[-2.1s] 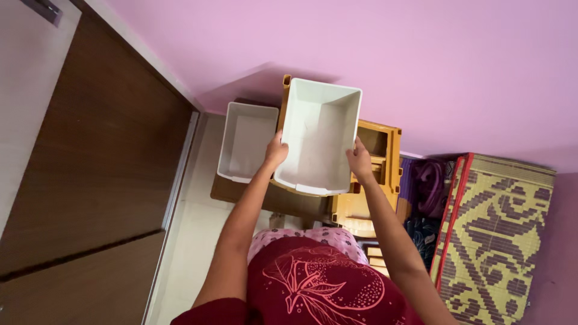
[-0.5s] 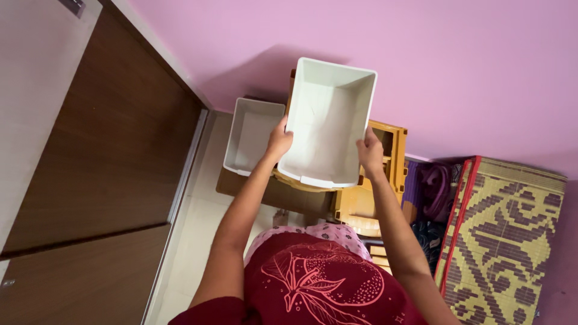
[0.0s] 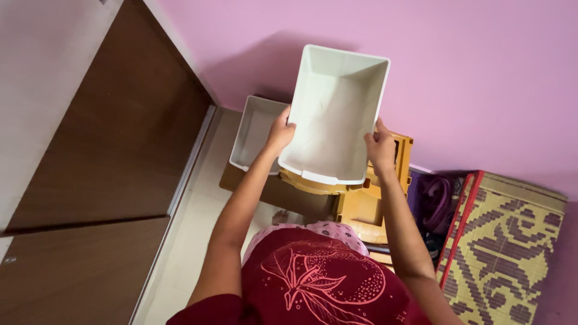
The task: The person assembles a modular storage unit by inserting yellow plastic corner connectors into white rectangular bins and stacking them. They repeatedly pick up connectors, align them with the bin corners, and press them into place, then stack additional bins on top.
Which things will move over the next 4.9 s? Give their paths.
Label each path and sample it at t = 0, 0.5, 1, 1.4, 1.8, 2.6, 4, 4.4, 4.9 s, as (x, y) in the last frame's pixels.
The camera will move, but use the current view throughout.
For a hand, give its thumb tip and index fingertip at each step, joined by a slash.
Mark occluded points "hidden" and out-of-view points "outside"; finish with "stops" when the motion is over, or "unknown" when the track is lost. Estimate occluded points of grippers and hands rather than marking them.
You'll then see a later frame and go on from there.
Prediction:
white plastic bin: (335, 115) (311, 101) (254, 111) (225, 130) (228, 140) (260, 131) stops
left hand: (293, 124)/(296, 103) (269, 120)/(266, 96) (220, 135)/(214, 112) (200, 153)/(195, 135) (203, 154)/(200, 142) (232, 139)/(230, 131) (264, 152)/(259, 138) (282, 175)/(285, 154) (284, 171)/(285, 159)
right hand: (369, 135)/(378, 116) (347, 121)/(353, 97) (291, 127)/(294, 101) (257, 140)/(258, 118) (251, 160)/(261, 140) (262, 185)/(273, 161) (290, 196)/(287, 183) (304, 188)/(302, 180) (284, 176)/(289, 158)

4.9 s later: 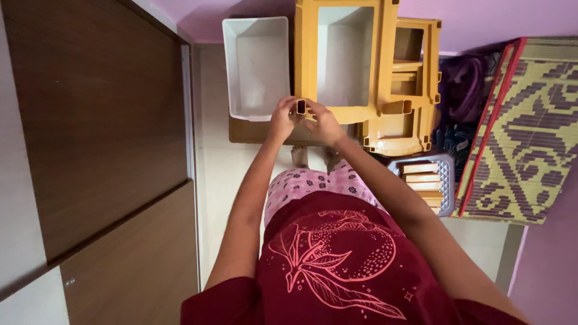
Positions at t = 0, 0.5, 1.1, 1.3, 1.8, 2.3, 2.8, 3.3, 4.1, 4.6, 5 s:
yellow plastic connector post: (301, 107) (302, 107) (302, 107) (302, 107) (302, 107) (303, 107) (303, 108) (298, 81) (320, 107) (347, 135) (390, 170)
left hand: (301, 114)/(299, 100) (298, 114)/(297, 97) (296, 113)/(298, 99) (296, 112)/(297, 99) (299, 112)/(297, 100) (304, 112)/(302, 96) (307, 111)/(311, 101) (311, 112)/(303, 92) (300, 105)/(302, 101) (337, 121)/(344, 120) (395, 157)/(396, 159)
right hand: (304, 122)/(305, 99) (299, 116)/(299, 99) (293, 116)/(292, 105) (294, 112)/(293, 105) (293, 113)/(298, 106) (295, 111)/(298, 104) (293, 111)/(300, 103) (286, 86)/(294, 86) (313, 119)/(318, 113) (343, 142)/(348, 131) (385, 174)/(393, 166)

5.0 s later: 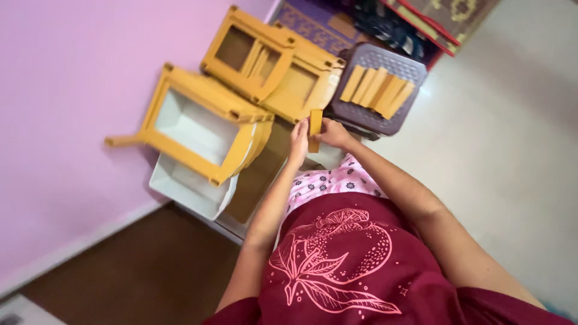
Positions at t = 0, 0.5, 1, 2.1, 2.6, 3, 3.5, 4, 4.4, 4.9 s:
yellow plastic connector post: (314, 131) (374, 91) (374, 87) stops
left hand: (304, 121)/(311, 117) (366, 97)/(363, 97) (370, 95)/(365, 92) (367, 91)/(361, 88) (362, 90)/(358, 84) (313, 101)/(311, 97) (258, 132)/(248, 125) (251, 146)/(237, 134) (255, 134)/(237, 122) (259, 127)/(240, 115)
right hand: (315, 137)/(317, 123) (365, 118)/(366, 110) (368, 102)/(369, 94) (365, 96)/(372, 92) (367, 97)/(373, 89) (338, 97)/(336, 92) (263, 118)/(258, 97) (242, 126)/(244, 112) (241, 125)/(241, 109) (240, 126)/(242, 115)

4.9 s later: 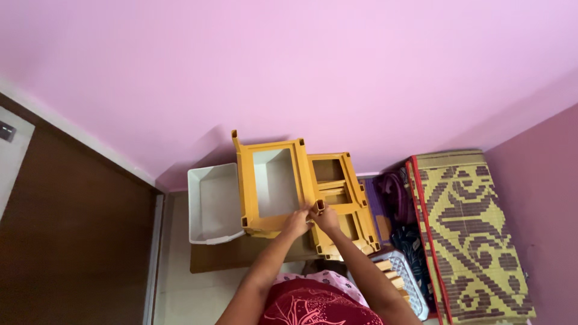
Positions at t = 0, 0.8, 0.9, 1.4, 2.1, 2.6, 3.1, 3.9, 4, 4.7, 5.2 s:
yellow plastic connector post: (320, 207) (320, 205) (320, 200) (312, 194) (295, 166) (303, 185) (352, 234) (406, 299) (398, 303) (392, 294) (391, 290)
left hand: (314, 224)/(311, 205) (310, 199)/(309, 215) (311, 202)/(310, 216) (298, 194)/(299, 189) (292, 166)/(296, 159) (296, 178)/(301, 179) (347, 224)/(349, 225) (410, 286)/(400, 291) (402, 290)/(392, 294) (395, 292)/(385, 294) (390, 294)/(379, 292)
right hand: (307, 211)/(315, 206) (309, 207)/(316, 205) (307, 204)/(314, 203) (305, 198)/(312, 196) (303, 163)/(297, 162) (312, 181)/(305, 182) (362, 231)/(353, 230) (417, 302)/(404, 297) (408, 306)/(395, 301) (399, 301)/(387, 299) (401, 304)/(388, 300)

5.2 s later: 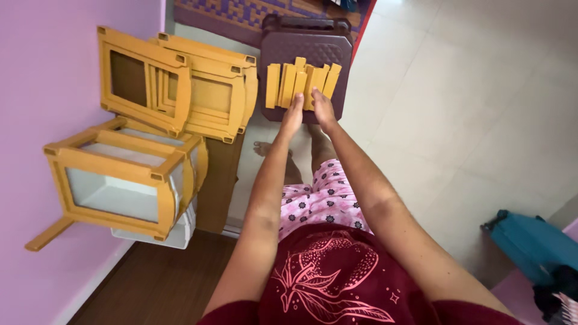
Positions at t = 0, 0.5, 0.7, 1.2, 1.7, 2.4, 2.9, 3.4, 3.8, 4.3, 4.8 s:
yellow plastic connector post: (49, 234) (49, 234) (49, 234) (49, 234) (49, 234) (49, 234) (51, 232) (11, 248) (51, 232) (61, 251) (87, 248)
left hand: (300, 93)/(299, 93) (252, 98)/(249, 91) (202, 117)/(199, 108) (114, 212)/(108, 206) (108, 233)/(109, 223) (35, 233)/(41, 215) (106, 203)/(92, 201) (116, 195)/(108, 194) (89, 222)/(88, 213) (89, 235)/(89, 213) (100, 238)/(102, 214)
right hand: (315, 87)/(310, 90) (261, 91)/(260, 98) (214, 101)/(218, 100) (113, 182)/(130, 178) (102, 209)/(115, 195) (33, 204)/(52, 194) (79, 214)/(66, 207) (41, 231)/(42, 222) (71, 223)/(70, 217) (59, 228)/(79, 225) (77, 220)/(94, 223)

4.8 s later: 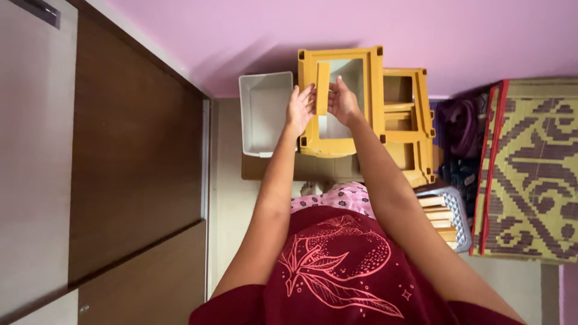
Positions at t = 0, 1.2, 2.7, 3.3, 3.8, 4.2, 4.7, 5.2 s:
yellow plastic connector post: (322, 88) (480, 226) (434, 228) (435, 224) stops
left hand: (296, 86)/(313, 84) (469, 197)/(466, 210) (435, 217)/(423, 218) (433, 215)/(423, 216) (429, 207)/(418, 208) (401, 176)/(392, 177) (325, 139)/(333, 142) (288, 131)/(290, 133)
right hand: (340, 76)/(319, 83) (493, 234)/(476, 218) (445, 233)/(432, 226) (445, 232)/(431, 223) (448, 236)/(432, 229) (445, 197)/(428, 192) (387, 139)/(369, 145) (371, 137)/(362, 143)

